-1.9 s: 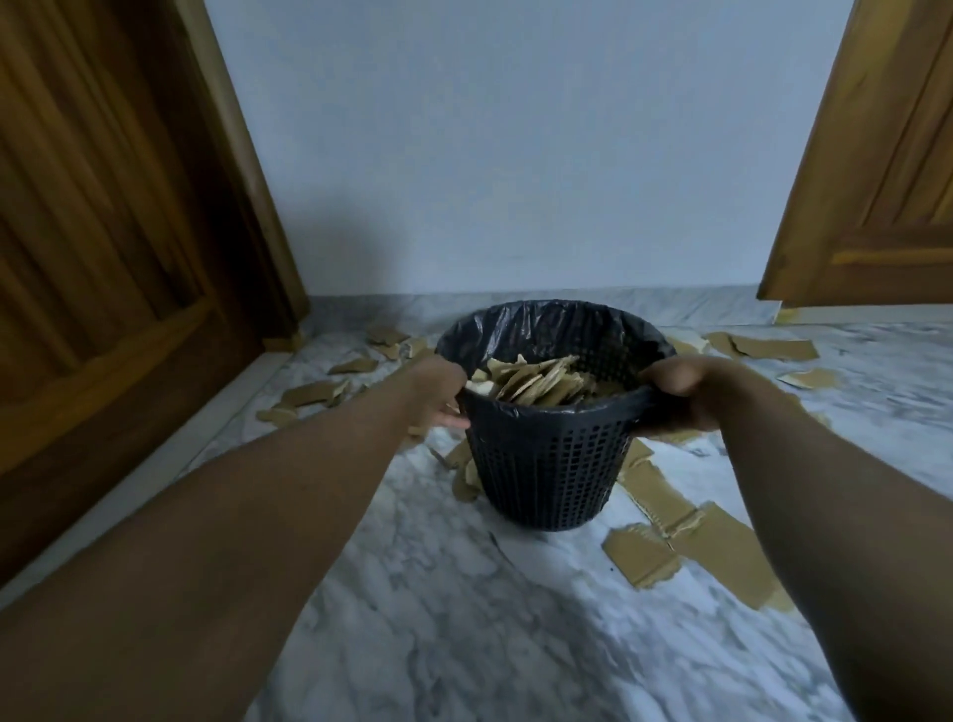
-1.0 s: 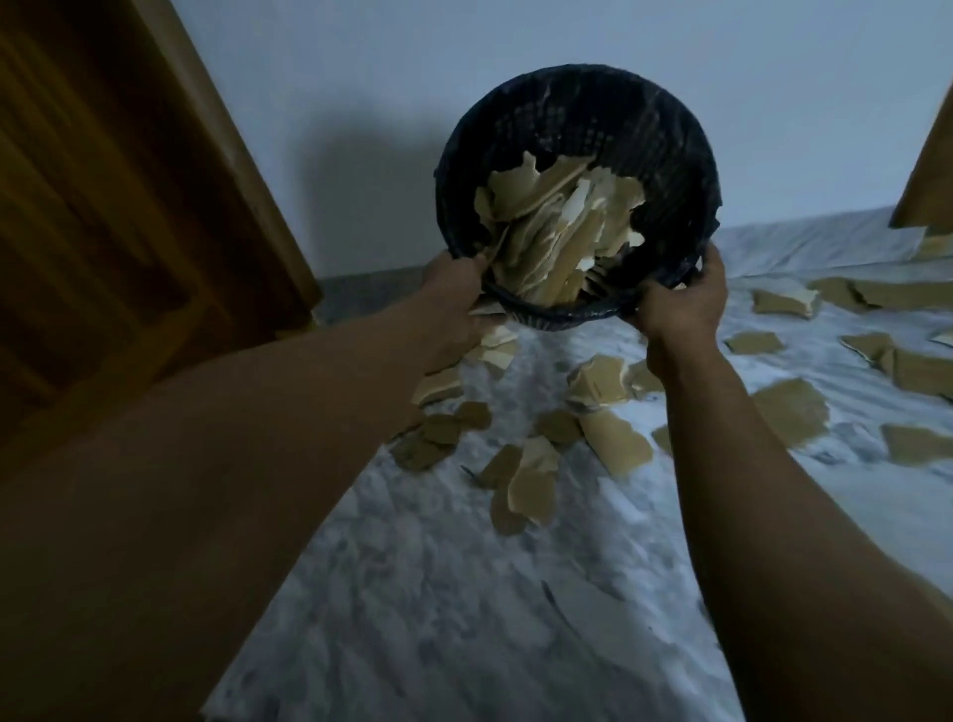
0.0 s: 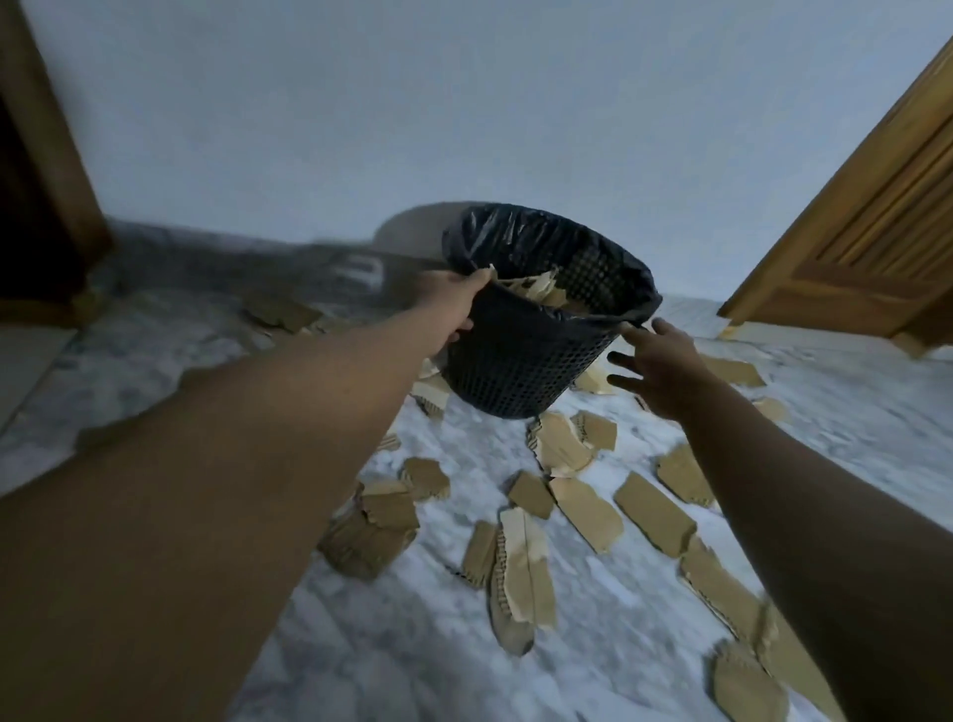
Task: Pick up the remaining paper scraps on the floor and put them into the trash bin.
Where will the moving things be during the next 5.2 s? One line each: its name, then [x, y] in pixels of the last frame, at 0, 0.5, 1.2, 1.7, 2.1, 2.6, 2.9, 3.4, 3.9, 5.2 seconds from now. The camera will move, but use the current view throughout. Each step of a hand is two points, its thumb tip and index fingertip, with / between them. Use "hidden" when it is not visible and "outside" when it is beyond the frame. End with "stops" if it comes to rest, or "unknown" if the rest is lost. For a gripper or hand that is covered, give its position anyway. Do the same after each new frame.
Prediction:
bunch of brown cardboard scraps: [369, 529] [369, 529] [400, 574] [395, 583] [404, 587] [328, 502] [316, 501] [306, 528] [174, 631] [227, 518]
bunch of long torn cardboard scraps: [518, 573] [518, 573] [540, 532] [485, 551] [476, 578] [420, 524] [401, 521] [401, 573] [368, 605] [340, 465]
left hand: [487, 270]/[479, 290] [413, 461]/[384, 451] [434, 556]/[401, 499] [399, 517]/[393, 521] [404, 596]/[384, 540] [331, 491]/[305, 452] [327, 479]/[296, 459] [314, 501]/[297, 489] [177, 607]/[109, 598] [251, 492]/[236, 450]
right hand: [618, 330]/[622, 317] [536, 507]/[555, 523] [568, 524]/[557, 523] [468, 533]/[508, 536] [463, 566]/[515, 536] [430, 523]/[427, 496] [410, 501]/[399, 489] [401, 595]/[402, 569] [384, 603]/[371, 587] [336, 467]/[337, 437]

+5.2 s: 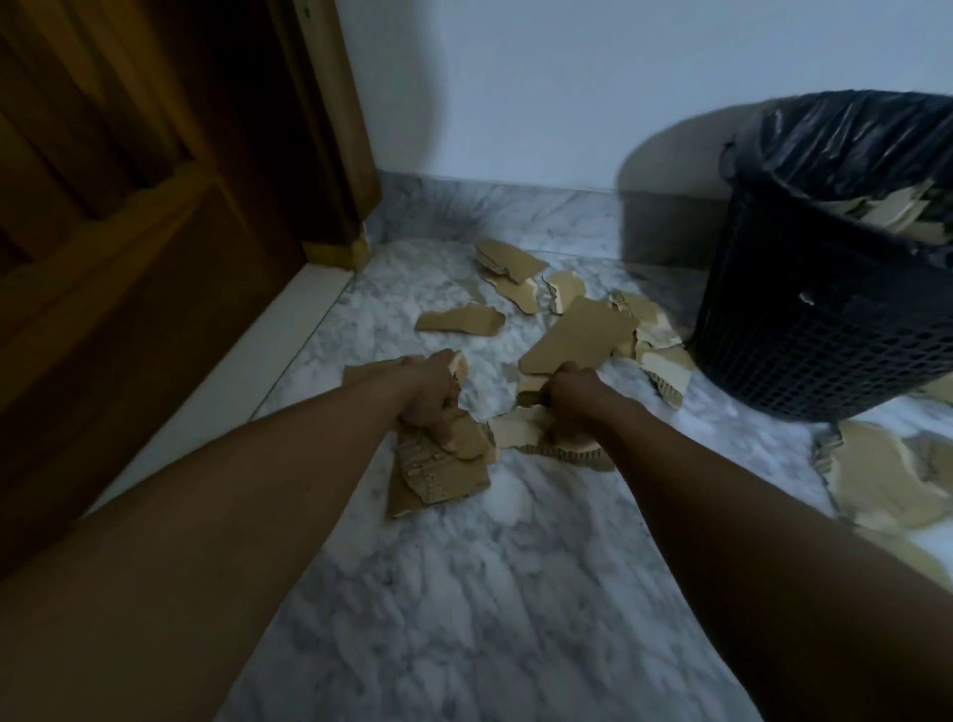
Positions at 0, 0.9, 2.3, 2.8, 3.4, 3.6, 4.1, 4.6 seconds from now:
bunch of brown cardboard scraps: [439, 459] [507, 588] [952, 239] outside hidden hidden hidden hidden
bunch of long torn cardboard scraps: [548, 432] [624, 591] outside outside hidden hidden hidden hidden
bunch of small cardboard scraps: hidden hidden hidden hidden hidden [367, 593] [465, 582] [706, 626]
left hand: [460, 441]/[453, 395] [530, 585]/[479, 504] [950, 174]/[896, 194] outside/[867, 89] [685, 279]/[631, 260] [495, 447]/[445, 403] [446, 595]/[456, 567] [696, 607]/[645, 561]
right hand: [545, 434]/[548, 401] [616, 588]/[617, 531] outside outside outside outside/[945, 269] [706, 629]/[755, 561] outside

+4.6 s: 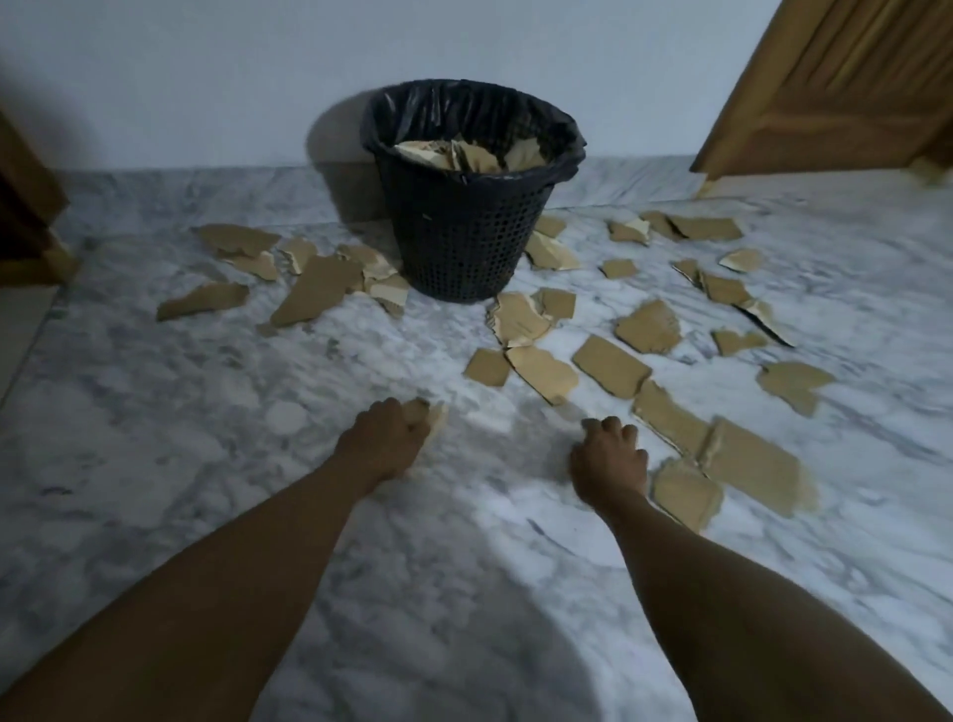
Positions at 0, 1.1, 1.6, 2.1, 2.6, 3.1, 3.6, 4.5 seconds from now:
bunch of small cardboard scraps: [423, 421] [531, 426] [516, 430] [518, 427] [529, 442] [562, 409] [568, 402] [441, 377]
bunch of large cardboard scraps: [756, 464] [754, 465] [767, 475] [695, 397] [621, 429] [587, 339] [572, 352] [509, 343]
left hand: [423, 419]/[398, 414] [529, 438]/[506, 375] [517, 426]/[493, 407] [527, 417]/[501, 376] [511, 450]/[504, 431] [549, 407]/[557, 375] [549, 401]/[553, 389] [443, 376]/[447, 358]
right hand: [586, 444]/[586, 426] [727, 481]/[762, 469] [775, 476]/[794, 469] [695, 400]/[724, 382] [611, 435]/[638, 417] [600, 336]/[610, 336] [582, 350]/[591, 351] [481, 325]/[511, 336]

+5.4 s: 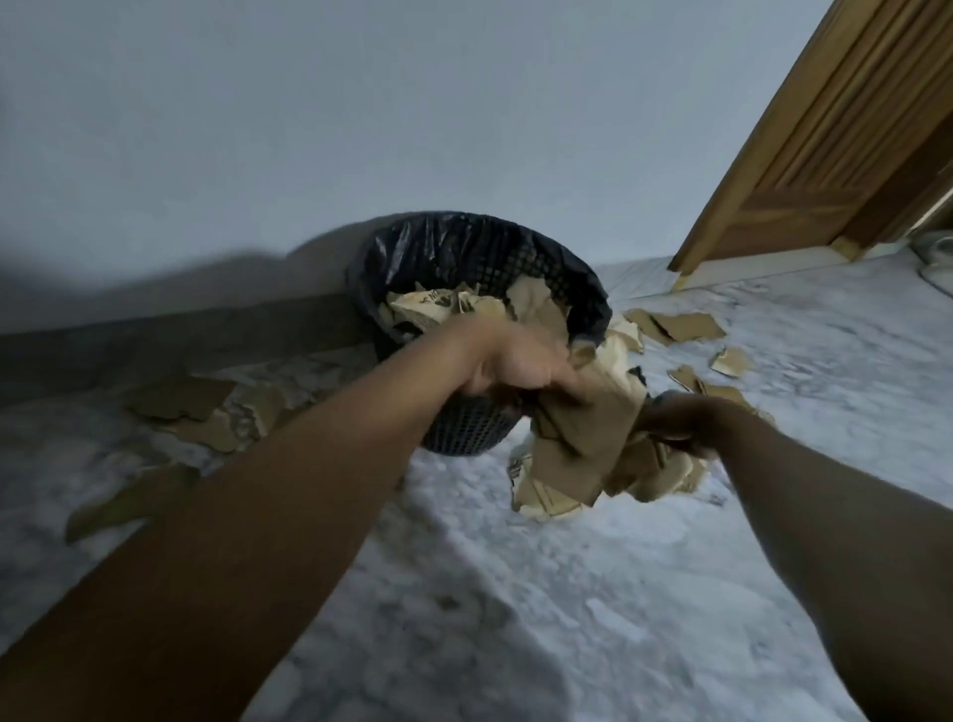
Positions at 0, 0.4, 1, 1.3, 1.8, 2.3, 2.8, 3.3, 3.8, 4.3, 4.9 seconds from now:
bunch of small cardboard scraps: [584, 424] [476, 248] hidden hidden hidden hidden hidden hidden hidden hidden hidden
bunch of large cardboard scraps: [655, 464] [611, 229] [464, 312] stops
bunch of tapered cardboard scraps: [288, 460] [288, 460] [288, 460] [288, 460] [288, 460] [286, 551] [225, 551] [231, 556] stops
bunch of ragged cardboard scraps: [375, 448] [375, 448] [375, 448] [377, 444] [379, 438] [337, 482] [327, 467] [345, 432] [315, 446] [323, 478] [313, 502]
left hand: [591, 403]/[571, 415] [469, 233]/[456, 240] [239, 364]/[206, 376] [185, 509]/[161, 466] [189, 488]/[168, 462] [275, 533]/[261, 478] [202, 536]/[174, 490] [204, 539]/[183, 491] [205, 539]/[188, 486] stops
right hand: [619, 447]/[634, 441] [613, 213]/[629, 228] [310, 247]/[329, 215] [260, 451]/[282, 413] [314, 460]/[324, 456] [333, 511]/[343, 474] [307, 449]/[340, 443] [335, 415]/[341, 418] [302, 443]/[320, 404] [302, 458]/[316, 443] [287, 489]/[297, 470]

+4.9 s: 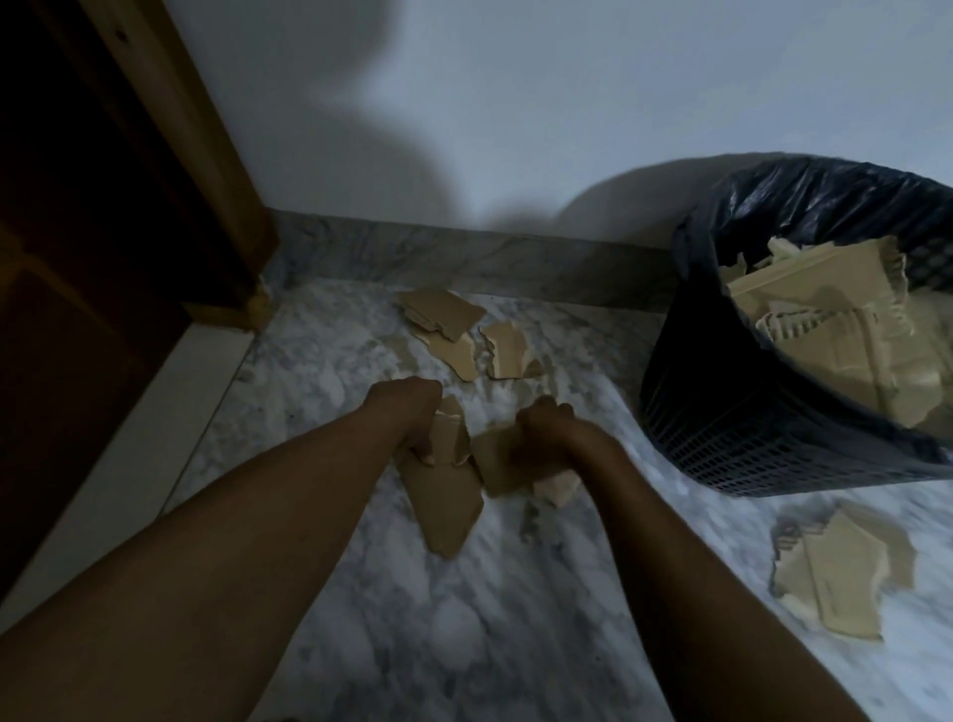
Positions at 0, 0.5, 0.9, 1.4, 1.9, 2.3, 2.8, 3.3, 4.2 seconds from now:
bunch of tapered cardboard scraps: [442, 485] [441, 489] [454, 547] [460, 556] [462, 558] [422, 501] [706, 10] [844, 279] [830, 327]
bunch of ragged cardboard scraps: [521, 462] [515, 479] [526, 366] [561, 378] [447, 371] [476, 334] outside outside [923, 310]
left hand: [431, 461]/[430, 400] [434, 456]/[450, 388] [450, 513]/[478, 449] [460, 531]/[494, 471] [450, 521]/[450, 465] [407, 478]/[380, 448] outside [870, 215]/[776, 206] [877, 302]/[817, 268]
right hand: [512, 448]/[522, 429] [506, 464]/[511, 424] [492, 357]/[524, 355] [560, 362]/[572, 367] [438, 361]/[474, 337] [465, 319]/[471, 323] [920, 0]/outside outside [933, 286]/[894, 282]

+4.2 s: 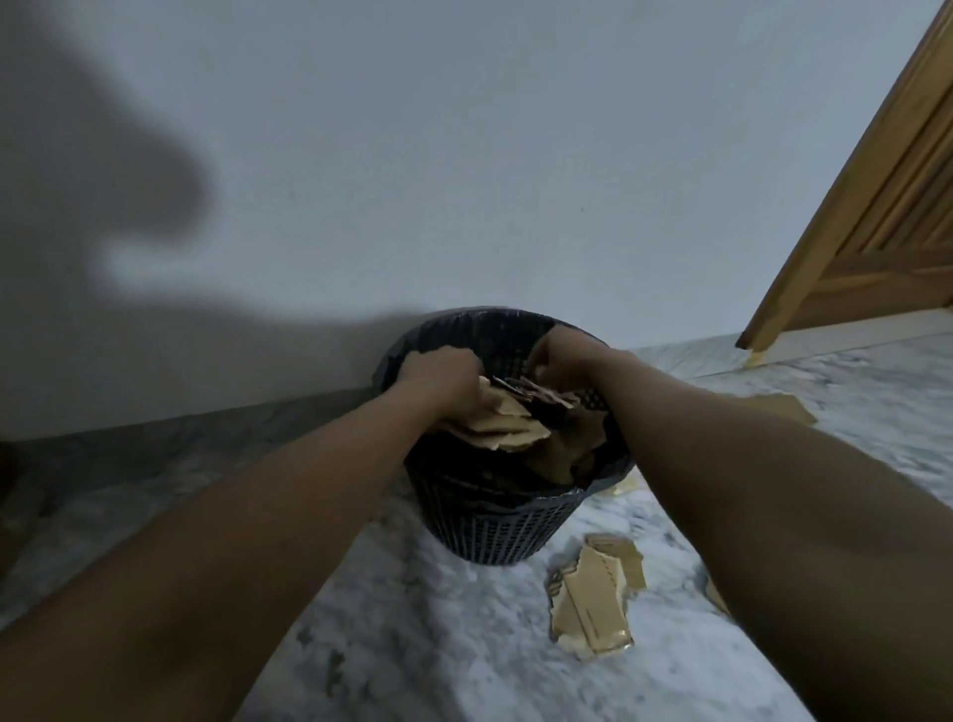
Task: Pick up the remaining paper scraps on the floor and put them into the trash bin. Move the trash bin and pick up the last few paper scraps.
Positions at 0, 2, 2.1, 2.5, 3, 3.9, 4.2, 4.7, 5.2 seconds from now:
black plastic trash bin: [499, 447] outside outside outside stops
bunch of corrugated cardboard scraps: [746, 586] [746, 586] [746, 586] [746, 586] [746, 586] [661, 568] [587, 599] [582, 600] [507, 458]
small torn cardboard scraps: hidden outside outside outside outside [910, 637] [854, 495] [700, 549] [595, 590]
left hand: [504, 400]/[477, 382] [949, 413]/[933, 397] outside/[946, 393] outside [763, 552]/[789, 539] [697, 566]/[652, 526] [604, 604]/[616, 549] [589, 584]/[579, 551] [499, 452]/[492, 429]

